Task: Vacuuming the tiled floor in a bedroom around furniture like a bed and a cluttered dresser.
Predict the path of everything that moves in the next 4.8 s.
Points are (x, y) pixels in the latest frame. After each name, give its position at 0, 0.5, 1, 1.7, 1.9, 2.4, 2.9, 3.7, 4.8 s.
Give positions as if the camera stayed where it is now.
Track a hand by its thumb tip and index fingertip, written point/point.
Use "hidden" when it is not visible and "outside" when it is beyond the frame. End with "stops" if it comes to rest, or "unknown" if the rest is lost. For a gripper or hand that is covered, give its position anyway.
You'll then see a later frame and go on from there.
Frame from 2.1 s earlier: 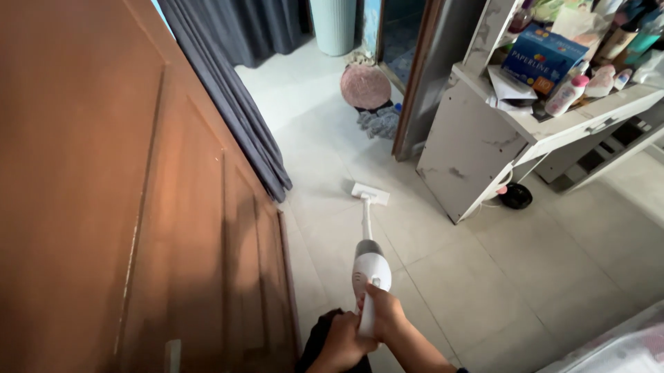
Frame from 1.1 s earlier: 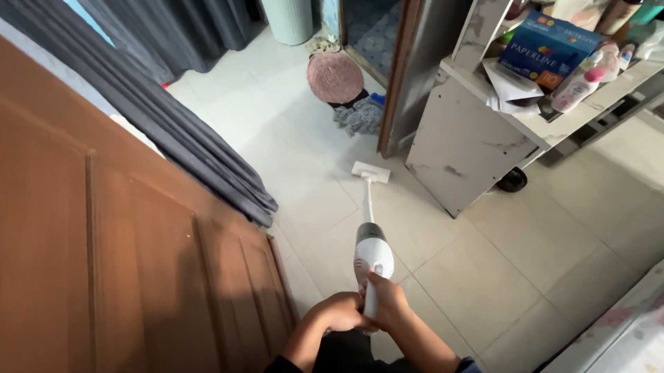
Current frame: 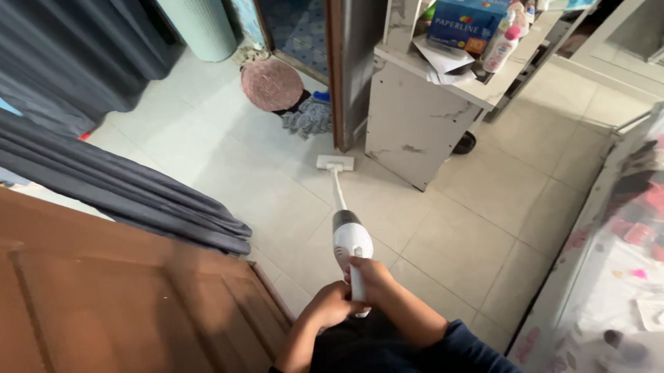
white stick vacuum cleaner: (349, 230) (348, 233) (347, 235) (345, 229) (345, 224) (349, 228) (371, 250) (417, 311) (403, 279)
left hand: (364, 311)/(360, 302) (366, 315)/(362, 307) (365, 321)/(364, 308) (367, 305)/(363, 297) (365, 298)/(361, 295) (370, 303)/(366, 300) (402, 333)/(380, 319) outside unknown
right hand: (355, 259)/(351, 266) (357, 265)/(351, 270) (360, 265)/(350, 270) (357, 259)/(353, 264) (356, 254)/(355, 259) (360, 257)/(359, 261) (389, 281)/(387, 282) (442, 352)/(434, 355) (425, 320)/(420, 322)

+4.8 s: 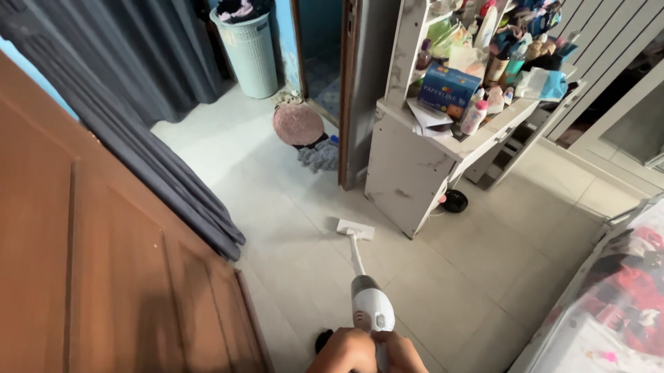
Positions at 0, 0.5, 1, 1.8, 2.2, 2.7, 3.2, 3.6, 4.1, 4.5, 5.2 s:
white stick vacuum cleaner: (368, 295) (359, 269) (354, 283) (394, 340) outside outside outside outside outside outside outside
right hand: (379, 335)/(376, 340) (366, 302)/(360, 308) (358, 322)/(350, 327) outside outside outside outside outside outside outside outside

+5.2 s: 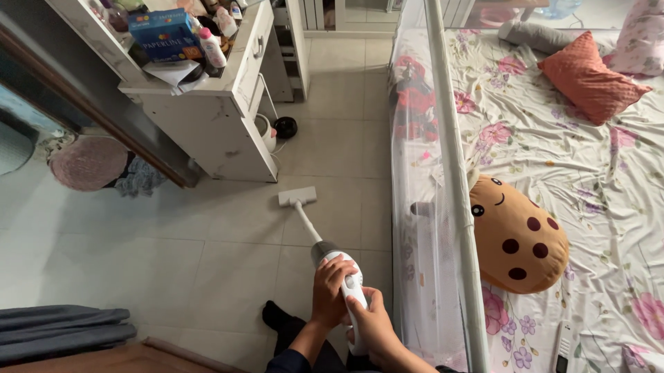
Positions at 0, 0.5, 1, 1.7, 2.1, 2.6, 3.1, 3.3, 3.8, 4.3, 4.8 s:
white stick vacuum cleaner: (329, 258) (329, 264) (324, 264) (322, 244) (315, 217) (307, 186) (307, 182) (309, 172) (311, 147) (314, 141) (311, 157)
left hand: (358, 286)/(355, 274) (359, 290)/(354, 281) (352, 289)/(349, 280) (350, 266)/(350, 258) (340, 241)/(340, 230) (327, 207)/(326, 198) (320, 200)/(324, 196) (321, 187)/(324, 184) (323, 158)/(324, 153) (320, 160)/(325, 146) (312, 201)/(312, 192)
right hand: (352, 299)/(357, 293) (353, 310)/(356, 301) (345, 314)/(356, 295) (344, 293)/(358, 279) (335, 266)/(350, 255) (323, 233)/(340, 227) (321, 228)/(319, 234) (320, 216)/(319, 225) (320, 187)/(322, 193) (320, 174)/(318, 181) (322, 185)/(320, 194)

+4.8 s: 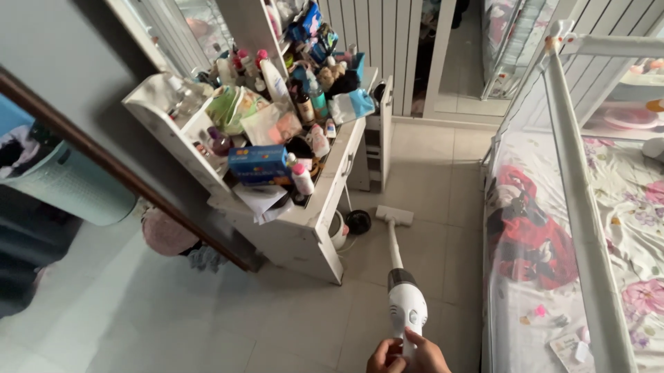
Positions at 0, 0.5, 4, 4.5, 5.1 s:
white stick vacuum cleaner: (404, 290) (378, 318) (420, 329) (430, 307) (429, 291)
left hand: (403, 362)/(403, 344) outside/(363, 363) unknown
right hand: (414, 332)/(409, 337) (387, 365)/(382, 371) (425, 368)/(415, 341) (436, 347)/(425, 324) (430, 327)/(420, 308)

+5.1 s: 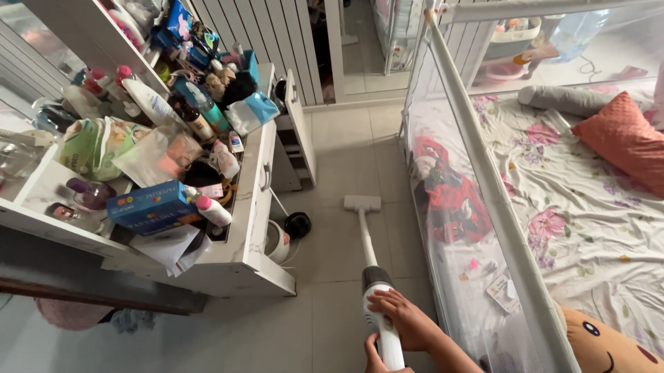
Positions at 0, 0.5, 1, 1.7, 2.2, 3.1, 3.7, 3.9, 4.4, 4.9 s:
white stick vacuum cleaner: (378, 287) (375, 292) (381, 322) (394, 357) (394, 357) (396, 334) (407, 282) (403, 271) (407, 249) (400, 221)
left hand: (404, 371)/(379, 332) (397, 372)/(382, 351) outside outside outside outside (422, 342)/(410, 332) (422, 331)/(410, 320) (427, 304)/(415, 295) (416, 275)/(406, 265)
right hand: (386, 327)/(372, 311) (382, 336)/(367, 319) (391, 372)/(373, 351) outside outside (413, 370)/outside (423, 313)/(411, 321) (424, 302)/(411, 307) (426, 276)/(417, 286) (417, 243)/(405, 257)

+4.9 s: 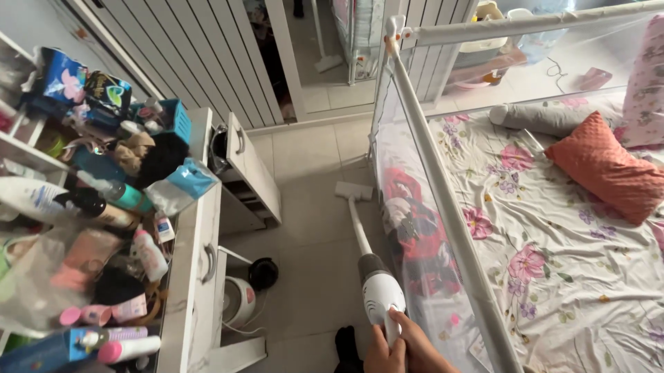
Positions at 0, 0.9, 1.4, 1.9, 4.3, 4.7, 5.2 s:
white stick vacuum cleaner: (377, 279) (384, 250) (392, 249) (402, 277) (363, 304) (358, 315) (346, 361)
left hand: (398, 343)/(386, 328) (407, 307)/(399, 297) (421, 300)/(409, 293) (435, 333)/(418, 320) outside/(362, 353) outside/(358, 362) outside
right hand: (397, 312)/(385, 324) (403, 275)/(395, 290) (414, 274)/(406, 289) (427, 306)/(423, 322) (364, 346)/(360, 357) (356, 358)/(353, 368) outside

